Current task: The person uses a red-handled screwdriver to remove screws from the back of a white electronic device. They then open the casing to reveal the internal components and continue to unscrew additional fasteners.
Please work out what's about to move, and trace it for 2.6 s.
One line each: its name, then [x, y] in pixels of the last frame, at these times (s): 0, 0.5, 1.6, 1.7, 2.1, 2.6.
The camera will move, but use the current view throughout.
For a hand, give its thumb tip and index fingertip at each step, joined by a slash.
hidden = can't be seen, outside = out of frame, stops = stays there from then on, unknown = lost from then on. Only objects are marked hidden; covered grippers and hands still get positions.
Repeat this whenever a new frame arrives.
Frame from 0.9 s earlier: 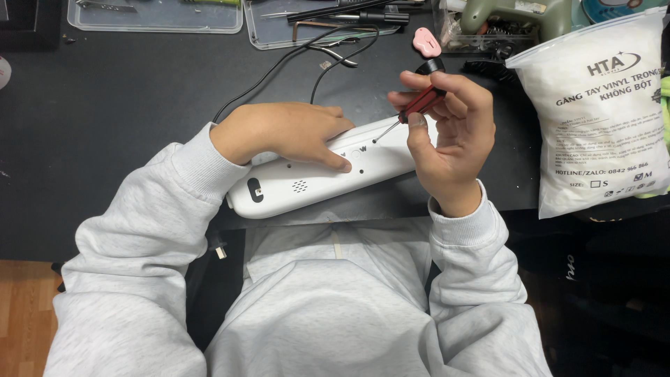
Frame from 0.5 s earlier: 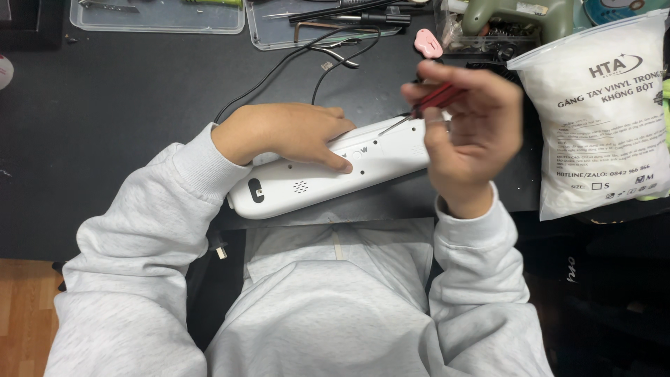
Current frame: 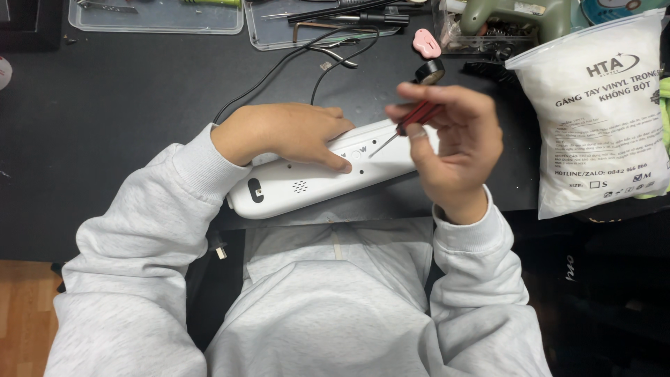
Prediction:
red-handled screwdriver: [405, 125] [392, 140] [384, 138] [384, 138] [384, 141] [381, 145]
right hand: [413, 122]/[432, 97] [393, 139]/[411, 116] [383, 137]/[394, 110] [383, 137]/[393, 108] [384, 141]/[398, 114] [376, 147]/[384, 123]

